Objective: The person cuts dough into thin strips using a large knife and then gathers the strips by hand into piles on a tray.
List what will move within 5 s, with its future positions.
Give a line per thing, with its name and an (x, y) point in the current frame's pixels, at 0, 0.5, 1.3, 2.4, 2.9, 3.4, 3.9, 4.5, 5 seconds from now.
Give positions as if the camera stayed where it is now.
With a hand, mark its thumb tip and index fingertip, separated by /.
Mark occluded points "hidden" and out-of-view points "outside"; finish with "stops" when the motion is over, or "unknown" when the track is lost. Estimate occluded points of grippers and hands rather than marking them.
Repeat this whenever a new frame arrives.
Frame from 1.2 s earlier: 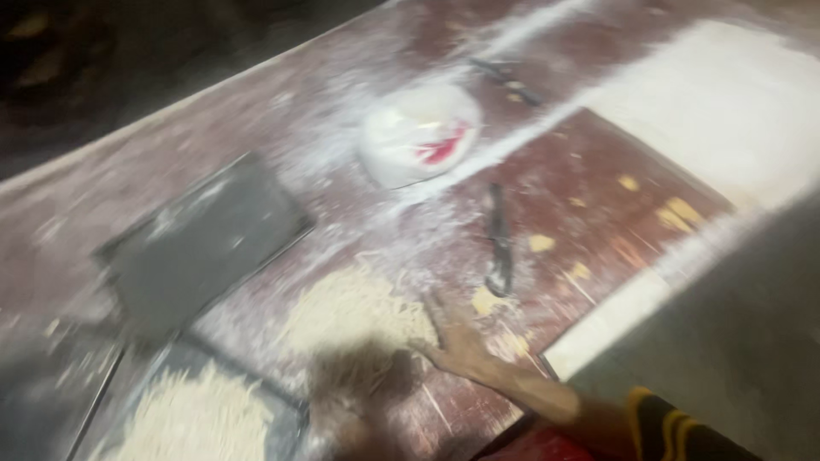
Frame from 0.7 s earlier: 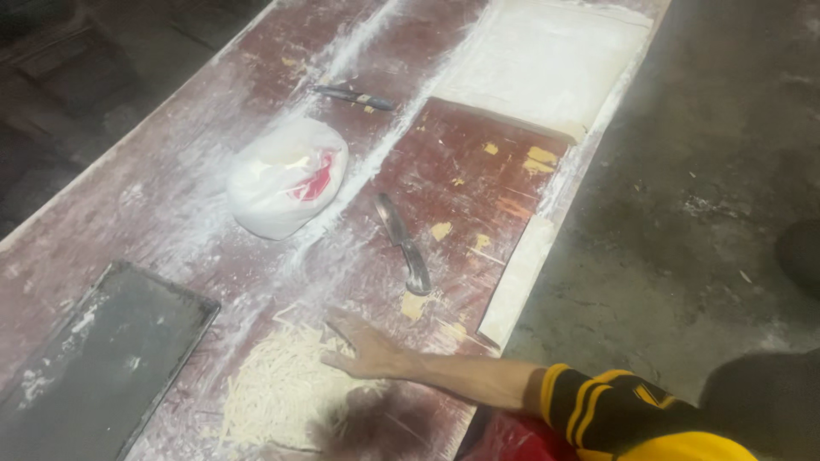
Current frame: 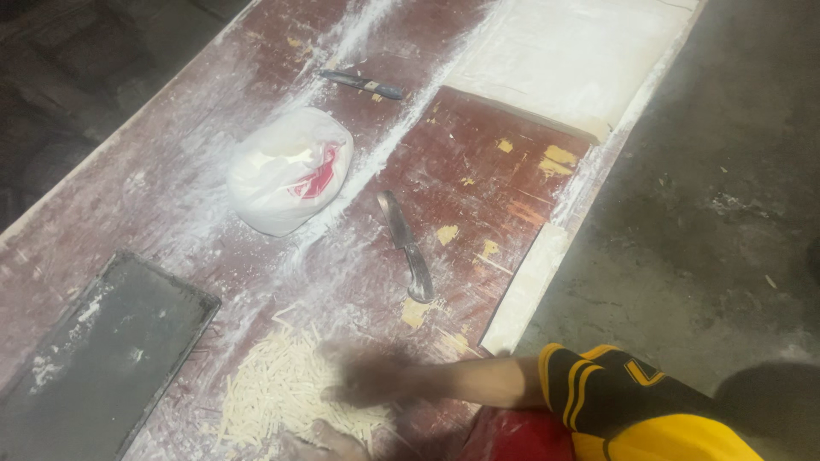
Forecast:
handful of dough strips: (314, 410) (320, 352) (327, 315) (226, 413) outside outside hidden hidden hidden
handful of dough strips: (269, 371) (269, 371) (269, 371) (269, 371) (269, 371) (269, 371) (269, 371) (283, 293) (285, 304)
left hand: (316, 363)/(290, 367) (307, 348)/(290, 329) (289, 353)/(279, 340) outside outside outside outside (260, 305)/(235, 308) (231, 331)/(243, 317)
right hand: (330, 399)/(329, 370) (289, 333)/(290, 306) (318, 304)/(309, 307) (199, 429)/(174, 449) outside outside (287, 295)/(281, 286) (279, 281)/(277, 273) (281, 267)/(252, 280)

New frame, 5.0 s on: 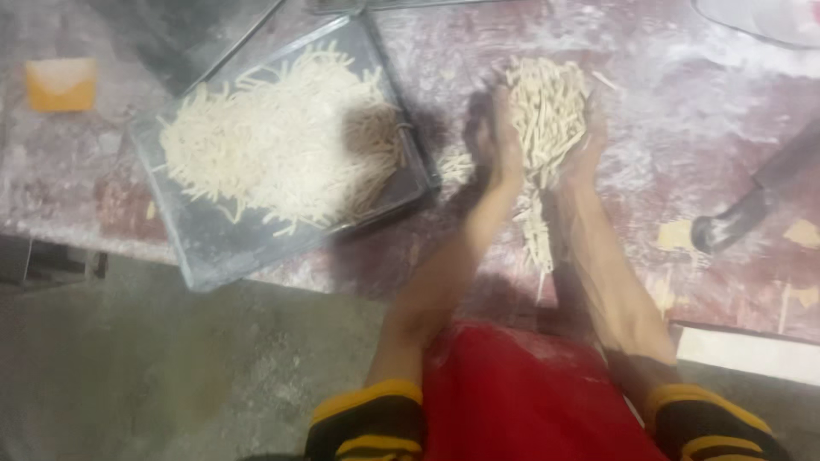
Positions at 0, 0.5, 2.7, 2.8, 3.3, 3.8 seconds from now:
metal tray of dough strips: (284, 147) (284, 147) (284, 147) (322, 173) (323, 168) (311, 175)
handful of dough strips: (547, 115) (425, 167) hidden hidden hidden hidden
left hand: (503, 82)/(512, 83) (409, 134)/(417, 119) (433, 165)/(418, 127) (445, 200)/(442, 155) (471, 228)/(462, 184) (462, 221)/(444, 190)
right hand: (603, 81)/(563, 62) (481, 120)/(456, 108) (573, 105)/(583, 70) (552, 112)/(566, 85) (565, 106)/(576, 93) (621, 104)/(605, 111)

